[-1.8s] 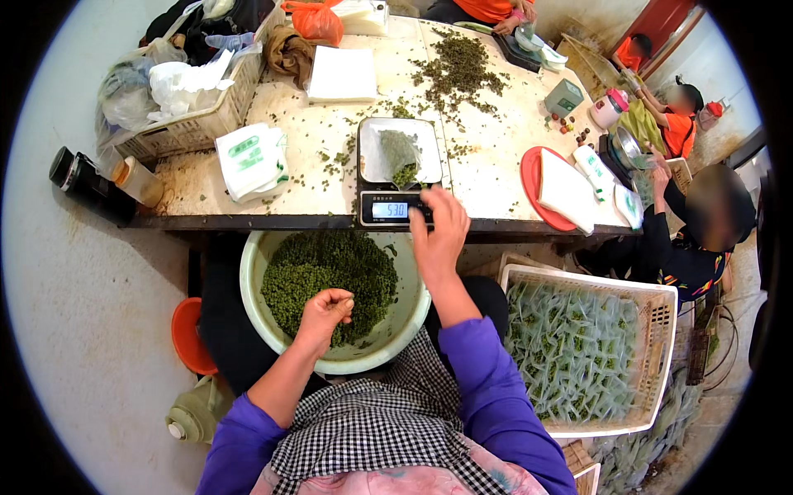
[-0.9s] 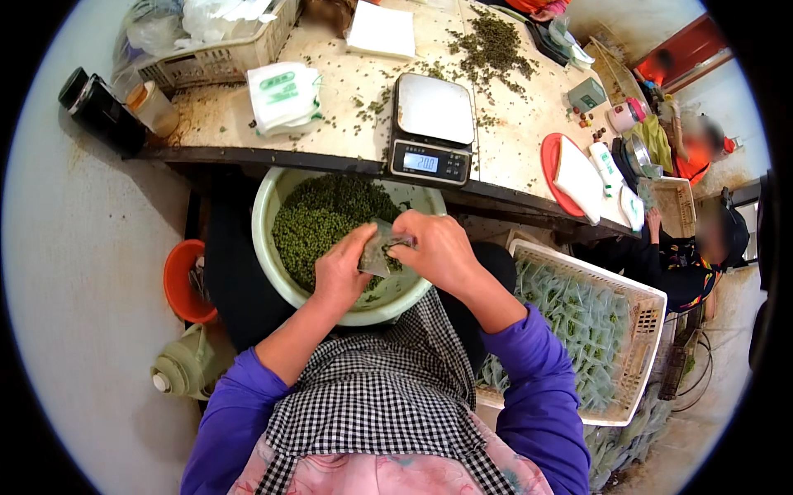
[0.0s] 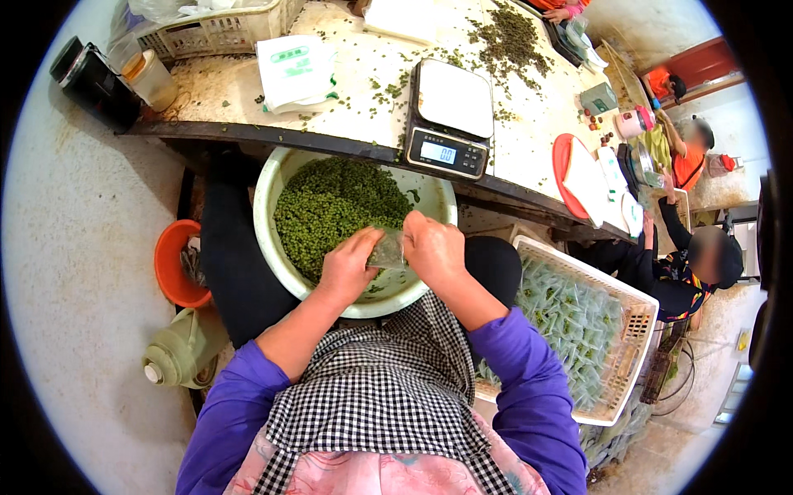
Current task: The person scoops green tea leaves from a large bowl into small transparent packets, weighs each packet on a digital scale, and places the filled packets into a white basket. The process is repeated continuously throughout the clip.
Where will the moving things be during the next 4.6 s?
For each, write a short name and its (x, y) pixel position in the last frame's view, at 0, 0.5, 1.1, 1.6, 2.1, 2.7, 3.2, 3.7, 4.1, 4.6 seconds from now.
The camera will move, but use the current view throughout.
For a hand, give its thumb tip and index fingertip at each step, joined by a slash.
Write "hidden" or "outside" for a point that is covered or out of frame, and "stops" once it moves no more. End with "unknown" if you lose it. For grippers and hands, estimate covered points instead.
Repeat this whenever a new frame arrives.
small transparent packet: (388, 250) (394, 257) (389, 259) (444, 266) (625, 363) hidden hidden hidden hidden hidden
small transparent packet: hidden hidden hidden hidden hidden hidden hidden (300, 50) (348, 142) (350, 260)
left hand: (372, 266)/(378, 231) (375, 271)/(383, 236) (366, 270)/(370, 242) (417, 270)/(438, 241) (437, 242)/(460, 217) (383, 183)/(387, 174) (288, 99)/(290, 94) (305, 94)/(295, 94) (359, 193)/(357, 193) (335, 287)/(339, 277)
right hand: (407, 237)/(415, 234) (398, 299)/(398, 263) (391, 293)/(394, 278) (436, 277)/(431, 276) (620, 366)/(620, 365) (618, 330)/(620, 330) (454, 139)/(460, 135) (323, 78)/(340, 57) (372, 160)/(375, 162) (373, 256)/(370, 252)

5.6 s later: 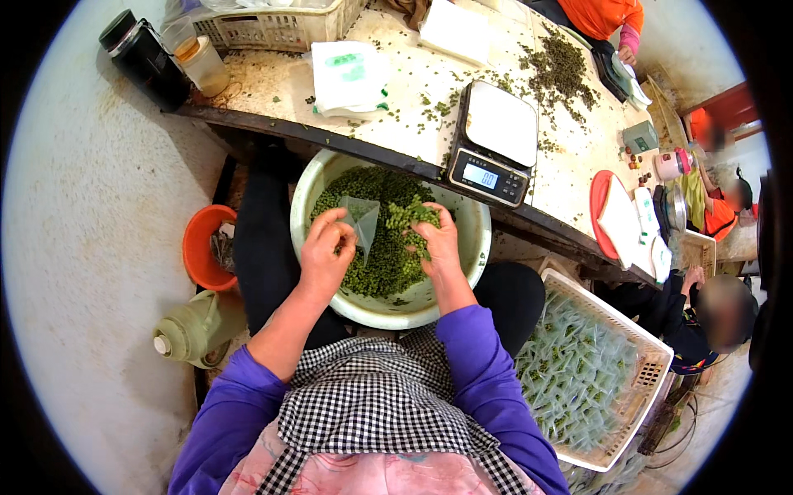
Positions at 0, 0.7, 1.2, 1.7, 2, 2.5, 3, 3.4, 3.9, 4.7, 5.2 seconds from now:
small transparent packet: (359, 223) (368, 246) (371, 253) (372, 247) (378, 249) (382, 250) (380, 249) (381, 247) (384, 251) (501, 129) (501, 129)
handful of green tea leaves: (410, 219) (396, 212) (376, 246) (380, 230) (390, 235) (387, 242) (388, 252) hidden hidden hidden hidden
small sprig of green tea leaves: hidden hidden hidden hidden hidden hidden hidden hidden hidden (384, 221) (416, 224)
left hand: (351, 239)/(348, 236) (367, 268)/(365, 254) (363, 267)/(357, 258) (368, 263)/(367, 264) (372, 266)/(370, 268) (370, 267)/(367, 266) (366, 265)/(368, 264) (372, 270)/(375, 268) (376, 283)/(382, 278) (387, 225)/(386, 216) (409, 225)/(406, 221)
right hand: (412, 223)/(420, 206) (409, 231)/(429, 200) (384, 230)/(402, 203) (392, 252)/(404, 222) (393, 252)/(401, 220) (389, 259)/(396, 240) (397, 265)/(395, 238) (389, 250)/(398, 231) (397, 258)/(405, 239) (497, 193)/(501, 183) (439, 241)/(449, 220)

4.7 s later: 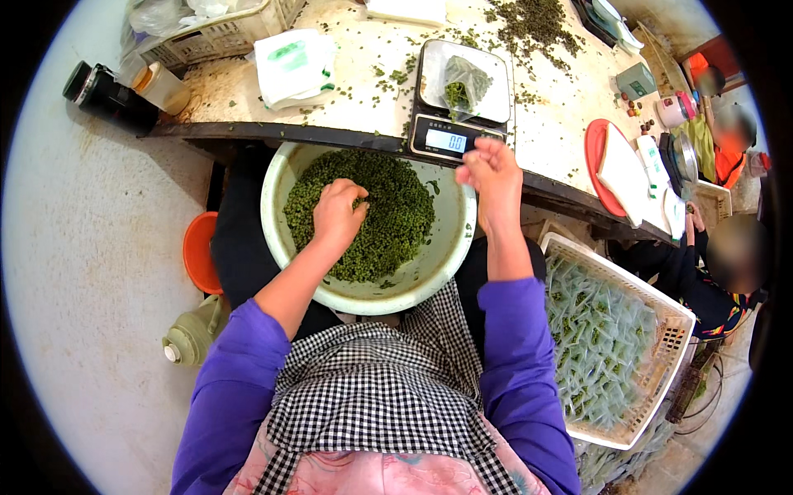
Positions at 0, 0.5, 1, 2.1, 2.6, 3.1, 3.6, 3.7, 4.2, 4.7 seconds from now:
small sprig of green tea leaves: (361, 203) (393, 201) (404, 219) (438, 135) (409, 208) (397, 235) hidden hidden hidden hidden
left hand: (364, 206)/(362, 197) (386, 203)/(382, 199) (395, 220)/(392, 209) (418, 146)/(417, 148) (401, 211)/(401, 201) (388, 236)/(388, 232) (441, 132)/(445, 113) (444, 116)/(448, 98) (441, 113)/(437, 108) (396, 202)/(390, 198)
right hand: (471, 156)/(475, 144) (416, 216)/(425, 192) (415, 227)/(415, 210) (472, 131)/(463, 102) (422, 213)/(425, 205) (414, 228)/(415, 225) (441, 201)/(441, 189) (451, 188)/(450, 175) (466, 119)/(454, 102) (477, 152)/(472, 124)

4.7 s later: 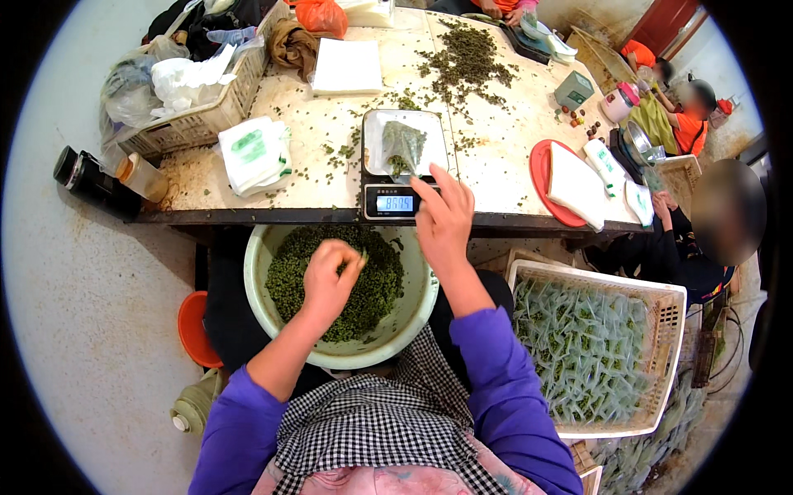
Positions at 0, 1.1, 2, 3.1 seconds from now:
small transparent packet: (401, 148) (399, 165) (337, 268) (369, 299)
left hand: (362, 265)/(356, 262) (339, 278)/(325, 254) (345, 290)/(329, 265) (361, 315)/(361, 288)
right hand: (425, 207)/(415, 184) (424, 163)/(423, 156) (348, 172)/(347, 170) (388, 328)/(377, 295)

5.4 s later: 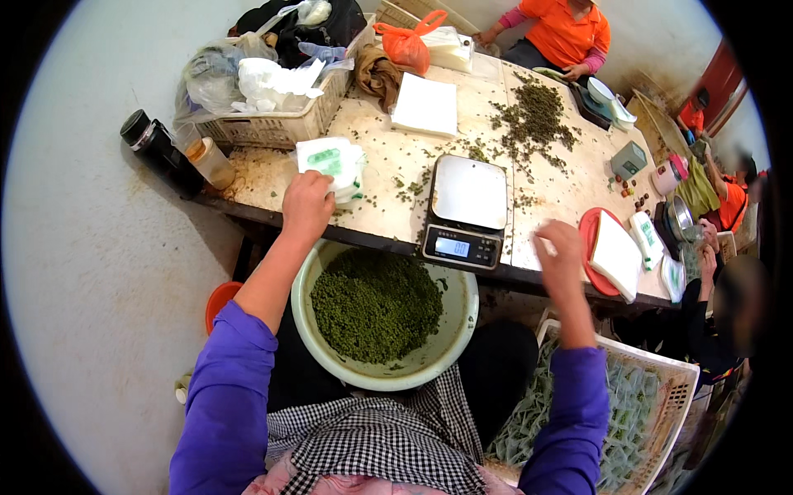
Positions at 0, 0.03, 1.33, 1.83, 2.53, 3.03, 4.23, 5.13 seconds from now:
small transparent packet: hidden hidden (360, 332) (318, 282) (370, 316) (372, 323) stops
handful of green tea leaves: hidden hidden hidden hidden (417, 288) (394, 306) (380, 331) hidden
left hand: (331, 194)/(331, 184) (330, 194)/(331, 186) (349, 355)/(351, 346) (319, 303)/(313, 303) (366, 329)/(363, 324) (369, 344)/(370, 332) (370, 338)/(368, 338) (379, 346)/(377, 338)
right hand: (538, 243)/(543, 242) (514, 232)/(520, 231) (395, 321)/(389, 321) (356, 315)/(363, 279) (406, 290)/(418, 270) (382, 313)/(403, 282) (391, 339)/(391, 320) (395, 329)/(401, 316)

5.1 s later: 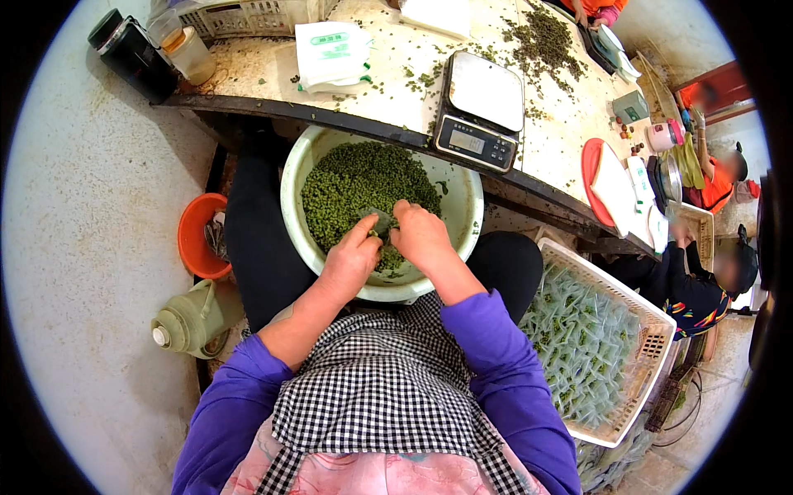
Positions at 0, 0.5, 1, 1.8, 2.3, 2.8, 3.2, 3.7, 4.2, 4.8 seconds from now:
small transparent packet: (378, 224) (376, 228) (385, 226) (492, 93) stops
left hand: (376, 252)/(375, 243) (380, 256)/(369, 250) (377, 254)/(381, 248) (383, 213)/(381, 209) (401, 221)/(400, 222) (384, 225)/(384, 221) (387, 230)/(387, 226) (386, 227)/(386, 222) (387, 223)/(387, 220) (416, 206)/(419, 196)
right hand: (394, 233)/(400, 218) (395, 235)/(399, 224) (398, 233)/(403, 222) (494, 149)/(495, 144) (430, 225)/(436, 208) (459, 184)/(470, 177) (483, 144)/(490, 148) (499, 129)/(501, 124) (487, 131)/(492, 133) (485, 144)/(500, 143)

